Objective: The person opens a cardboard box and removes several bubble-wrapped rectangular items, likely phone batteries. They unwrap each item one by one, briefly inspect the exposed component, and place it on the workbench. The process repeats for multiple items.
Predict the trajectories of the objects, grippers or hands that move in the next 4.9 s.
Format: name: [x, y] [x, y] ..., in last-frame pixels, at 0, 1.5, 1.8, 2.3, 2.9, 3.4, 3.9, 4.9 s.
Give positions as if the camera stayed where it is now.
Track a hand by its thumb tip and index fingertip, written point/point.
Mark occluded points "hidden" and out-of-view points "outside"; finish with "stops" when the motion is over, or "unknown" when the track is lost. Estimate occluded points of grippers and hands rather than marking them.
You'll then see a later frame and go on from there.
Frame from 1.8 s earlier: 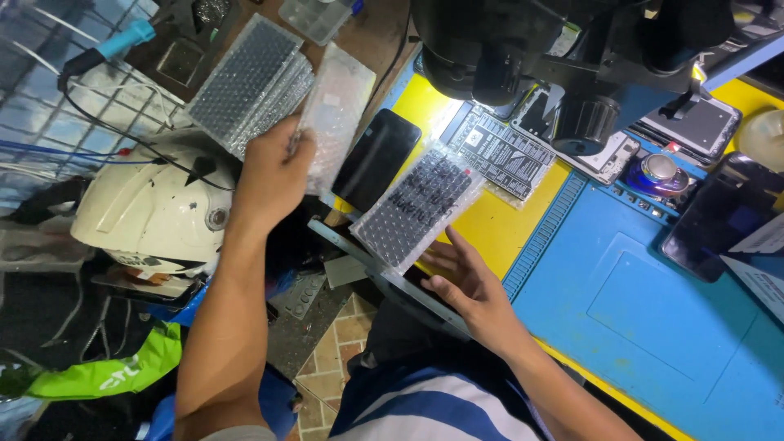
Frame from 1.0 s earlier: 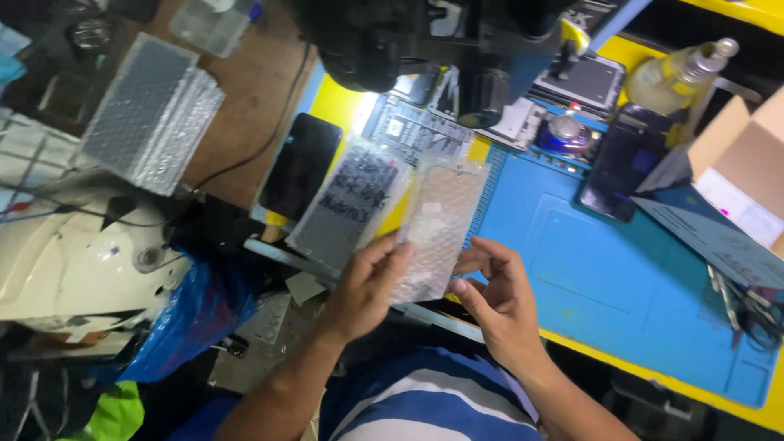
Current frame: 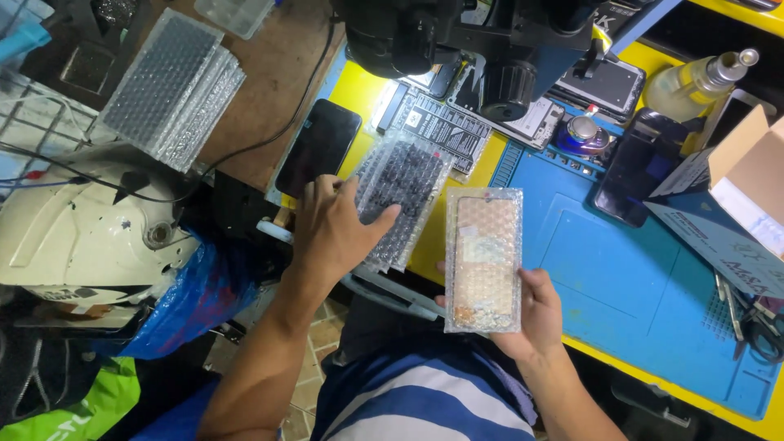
bubble-wrapped copper-backed phone screen: [484, 260] hidden hidden hidden hidden hidden [530, 261] [656, 304]
bubble-wrapped phone screen with handwritten label: [402, 196] hidden hidden hidden hidden hidden hidden [530, 258]
stack of bubble-wrapped phone screens: [392, 205] [578, 307] [542, 301] [538, 280] [546, 277] [540, 247] [527, 258] [512, 245]
left hand: [398, 209]/[352, 183] [556, 317]/[557, 253] [518, 303]/[512, 253] [515, 272]/[508, 241] [535, 278]/[539, 234] [509, 277]/[515, 248] [538, 291]/[515, 236] [507, 281]/[508, 239]
right hand: [520, 261]/[480, 233] [586, 318]/[637, 269] [574, 331]/[650, 270] [579, 311]/[633, 265] [562, 304]/[647, 273] [556, 292]/[643, 257] [547, 290]/[575, 260] [635, 302]/[613, 274]

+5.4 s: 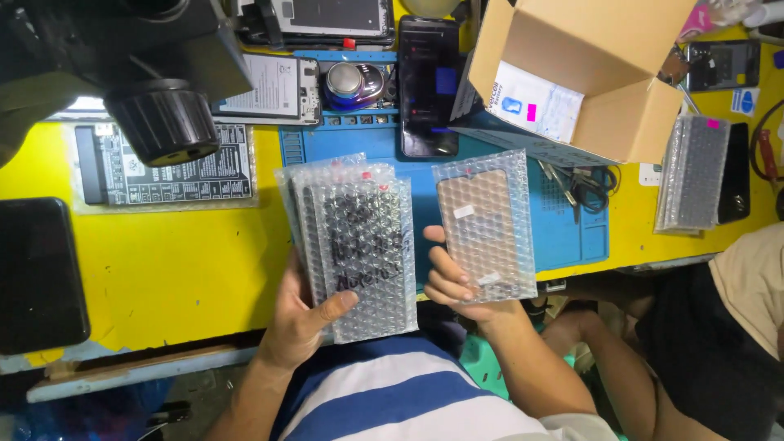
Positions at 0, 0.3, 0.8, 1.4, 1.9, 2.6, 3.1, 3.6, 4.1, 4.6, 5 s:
bubble-wrapped copper-backed phone screen: [484, 228] [482, 229] [480, 232] [458, 225] [443, 215] [283, 61] stops
bubble-wrapped phone screen with handwritten label: [361, 257] [364, 259] [363, 257] [355, 262] [320, 270] [326, 269] [398, 262] [480, 247] [482, 256] [417, 235] [469, 215]
bubble-wrapped phone screen with white sticker: hidden hidden hidden hidden hidden hidden [320, 257] [331, 255] [330, 255] [335, 248] [334, 249]
stack of bubble-wrapped phone screens: [337, 243] [339, 244] [337, 241] [331, 247] [296, 258] [278, 271] [308, 248] [318, 248] [317, 251] [321, 244] [326, 244]
left hand: [352, 296]/[331, 236] [352, 295]/[330, 234] [349, 297]/[330, 236] [338, 292]/[324, 236] [302, 302]/[290, 249] [322, 313]/[288, 259] [349, 306]/[322, 245] [322, 287]/[317, 243] [326, 283]/[317, 246] [334, 271]/[283, 225] [325, 263]/[276, 217]
right hand: [463, 233]/[426, 234] [459, 238]/[422, 238] [463, 235]/[421, 241] [487, 230]/[458, 195] [468, 222]/[449, 189] [374, 224]/[377, 190] [419, 288]/[434, 260] [466, 234]/[419, 240] [476, 240]/[423, 258] [455, 238]/[452, 214] [489, 244]/[504, 221]

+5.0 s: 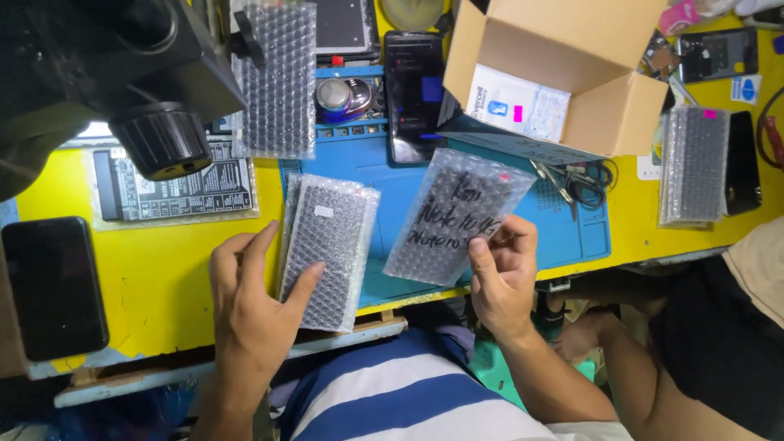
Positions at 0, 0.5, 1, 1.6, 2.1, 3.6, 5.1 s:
bubble-wrapped phone screen with handwritten label: [457, 218] [431, 300] [424, 336] [435, 353] [474, 335] [453, 321] [398, 319]
left hand: [320, 270]/[273, 228] [439, 361]/[425, 257] [403, 327]/[466, 332] [442, 387]/[458, 324] [464, 395]/[454, 281] [435, 329]/[429, 311] [361, 348]/[362, 328]
right hand: [477, 246]/[492, 223] [505, 281]/[488, 264] [491, 290]/[512, 315] [510, 330]/[491, 320] [569, 308]/[555, 303] [511, 269]/[495, 254] [488, 258]/[473, 248]

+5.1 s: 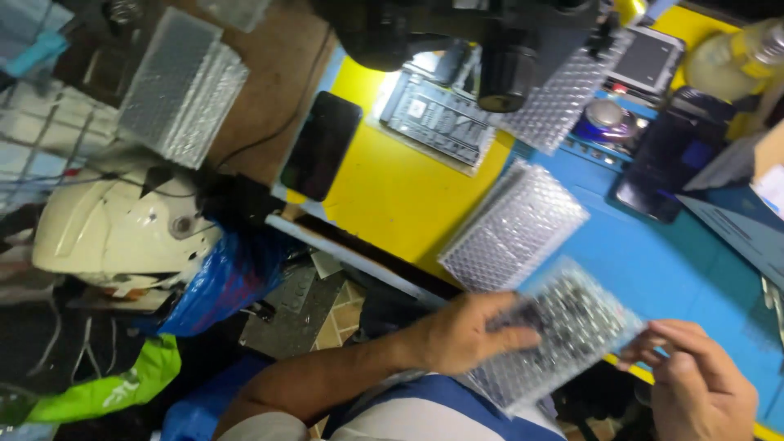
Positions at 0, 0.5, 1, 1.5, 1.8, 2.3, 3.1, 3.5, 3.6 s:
bubble-wrapped phone screen with handwritten label: [554, 336] [320, 161] [318, 131] [290, 68] [301, 71] [293, 87] stops
bubble-wrapped phone screen with white sticker: [517, 229] [517, 229] [517, 229] [517, 229] [517, 229] [526, 235] [551, 352] [566, 355] [578, 353]
left hand: [530, 332]/[525, 319] [302, 158]/[292, 128] [290, 114]/[282, 95] [261, 43]/[264, 21] [286, 40]/[286, 11] [504, 253]/[490, 208] [545, 335]/[600, 376] [548, 324]/[599, 397] [548, 321]/[600, 396]
right hand: [672, 346]/[651, 328] [654, 301]/[640, 300] [648, 308]/[636, 304] [651, 303]/[639, 300] [649, 308]/[637, 304] [642, 309]/[632, 302] [645, 331]/[625, 330] [643, 345]/[622, 340] [657, 341]/[639, 338]

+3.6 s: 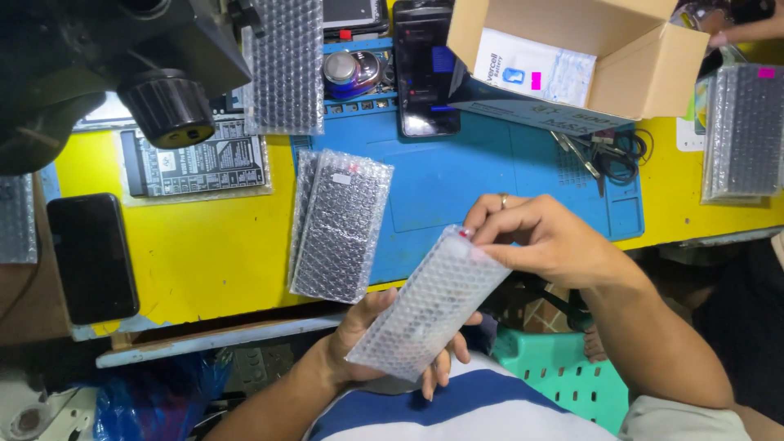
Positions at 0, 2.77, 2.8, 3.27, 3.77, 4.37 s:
bubble-wrapped phone screen with white sticker: [429, 306] hidden hidden hidden [460, 264] [421, 235]

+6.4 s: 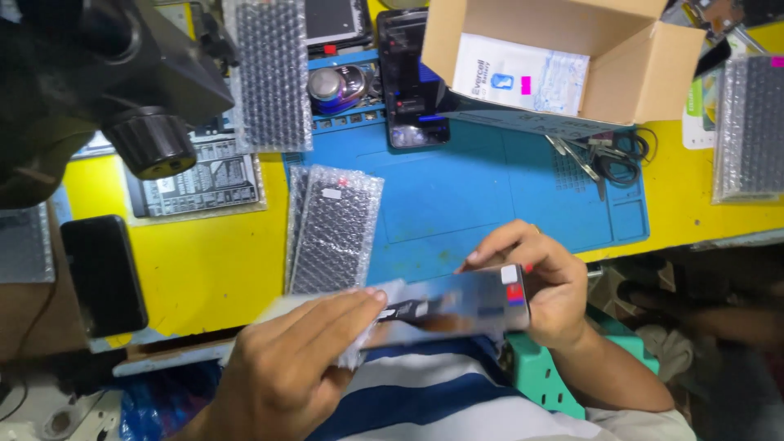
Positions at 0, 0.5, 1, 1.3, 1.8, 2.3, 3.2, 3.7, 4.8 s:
bubble-wrapped phone screen with white sticker: [410, 312] [390, 286] [387, 292] [388, 303] [388, 306] [373, 311] [345, 347] [343, 327] [0, 209]
left hand: [369, 337]/[383, 303] [384, 313]/[387, 313] [380, 314]/[386, 318] [381, 323]/[380, 337] [380, 328]/[393, 327] [317, 304]/[405, 310] [308, 325]/[389, 311] [314, 353]/[332, 324] outside
right hand: [493, 295]/[504, 278] [473, 229]/[484, 218] [456, 236]/[439, 211] [468, 243]/[490, 268] [481, 230]/[457, 254] [453, 241]/[454, 205] [408, 302]/[394, 287] [405, 291]/[395, 265] [427, 234]/[419, 225]

